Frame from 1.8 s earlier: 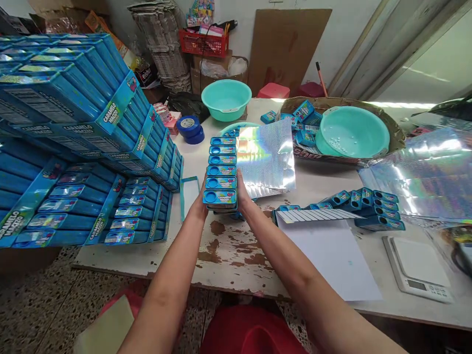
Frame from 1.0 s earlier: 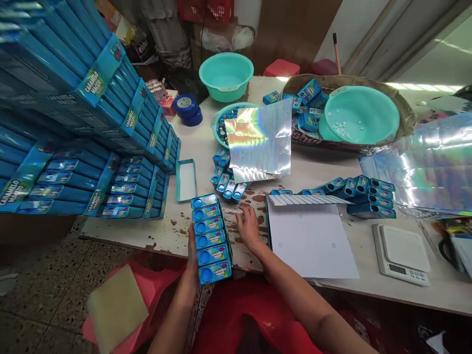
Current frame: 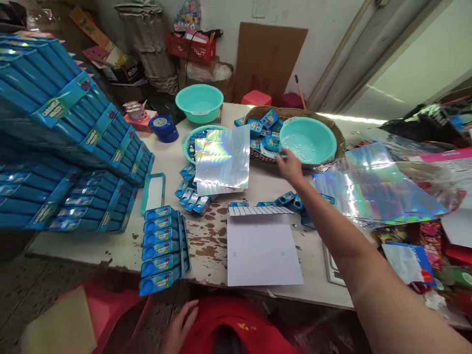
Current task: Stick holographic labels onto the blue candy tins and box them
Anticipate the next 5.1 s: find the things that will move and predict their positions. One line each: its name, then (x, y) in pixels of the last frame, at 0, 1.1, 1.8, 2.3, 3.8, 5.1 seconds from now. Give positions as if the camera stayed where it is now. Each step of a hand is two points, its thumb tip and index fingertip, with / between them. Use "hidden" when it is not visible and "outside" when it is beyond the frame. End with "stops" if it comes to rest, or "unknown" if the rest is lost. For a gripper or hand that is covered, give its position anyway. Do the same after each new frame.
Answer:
holographic label sheet with white backing: (263, 246) (281, 238) (250, 243) (251, 250) (248, 293) (246, 238)
right hand: (271, 160)/(271, 159) (358, 279)/(362, 282) (279, 236)/(283, 227) (287, 254)/(292, 249) (293, 284)/(293, 286) (280, 226)/(279, 228)

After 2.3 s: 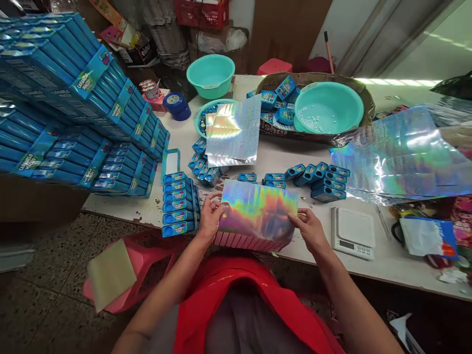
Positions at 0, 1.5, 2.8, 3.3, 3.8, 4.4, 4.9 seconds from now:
holographic label sheet with white backing: (257, 213) (252, 246) (253, 206) stops
holographic label strip: hidden hidden hidden (280, 203) (173, 240) (176, 233) (175, 231)
left hand: (227, 206)/(221, 196) (230, 225)/(227, 231) (268, 181)/(267, 185) (274, 194)/(276, 186) (163, 236)/(168, 234) (162, 236)/(166, 230) (199, 223)/(196, 206)
right hand: (289, 213)/(295, 212) (290, 234)/(291, 239) (285, 192)/(285, 195) (282, 201)/(289, 205) (178, 234)/(184, 236) (176, 229)/(190, 221) (245, 199)/(248, 193)

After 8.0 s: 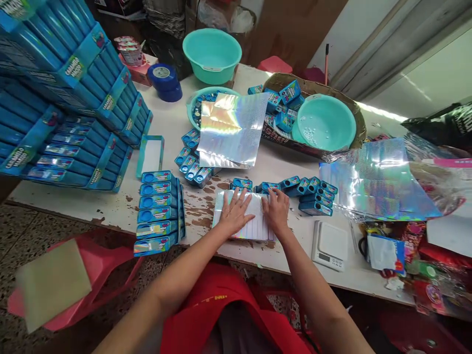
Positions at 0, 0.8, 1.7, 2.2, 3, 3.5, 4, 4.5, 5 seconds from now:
holographic label strip: hidden (288, 215) (151, 218) (155, 216) stops
holographic label strip: hidden hidden hidden hidden hidden hidden (274, 210) (195, 219) (153, 203)
left hand: (256, 214)/(252, 195) (255, 213)/(252, 194) (132, 218)/(134, 216) (131, 227)/(142, 212) (256, 217)/(256, 199) (256, 217)/(256, 199) (256, 216)/(256, 198) (186, 222)/(191, 229) (139, 203)/(143, 201)
right hand: (264, 197)/(266, 188) (289, 215)/(292, 217) (151, 216)/(157, 218) (163, 211)/(174, 205) (261, 202)/(259, 194) (259, 201)/(259, 193) (278, 210)/(280, 212) (198, 218)/(201, 216) (156, 202)/(161, 202)

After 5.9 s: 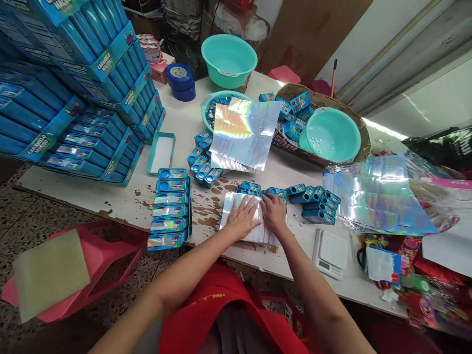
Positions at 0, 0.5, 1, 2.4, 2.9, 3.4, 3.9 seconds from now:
holographic label strip: hidden (279, 207) (222, 209) (167, 188) (172, 186) stops
left hand: (261, 221)/(261, 204) (260, 222)/(260, 203) (210, 207)/(213, 211) (158, 194)/(164, 189) (257, 222)/(257, 204) (256, 222)/(256, 203) (264, 215)/(259, 195)
right hand: (265, 199)/(263, 194) (284, 208)/(283, 210) (229, 210)/(235, 211) (174, 184)/(187, 179) (265, 197)/(262, 191) (260, 206)/(259, 205) (273, 214)/(277, 216)

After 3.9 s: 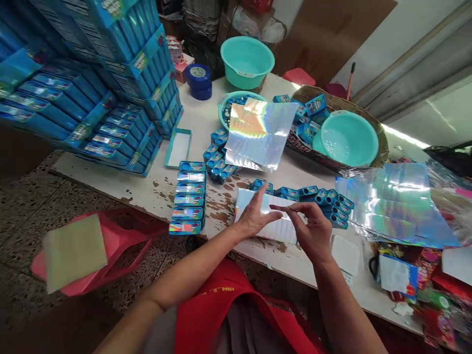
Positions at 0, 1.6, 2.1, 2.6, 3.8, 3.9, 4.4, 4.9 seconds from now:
display box of blue candy tins: (188, 198) hidden hidden (95, 121) (92, 113) stops

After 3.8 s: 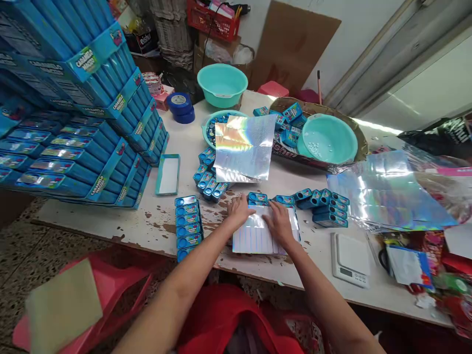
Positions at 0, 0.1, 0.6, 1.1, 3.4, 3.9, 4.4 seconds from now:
left hand: (254, 210)/(247, 199) (253, 209)/(248, 202) (251, 205)/(250, 206) (261, 212)/(259, 207) unknown
right hand: (266, 213)/(267, 202) (262, 214)/(263, 202) (264, 215)/(261, 211) (270, 219)/(273, 220) unknown

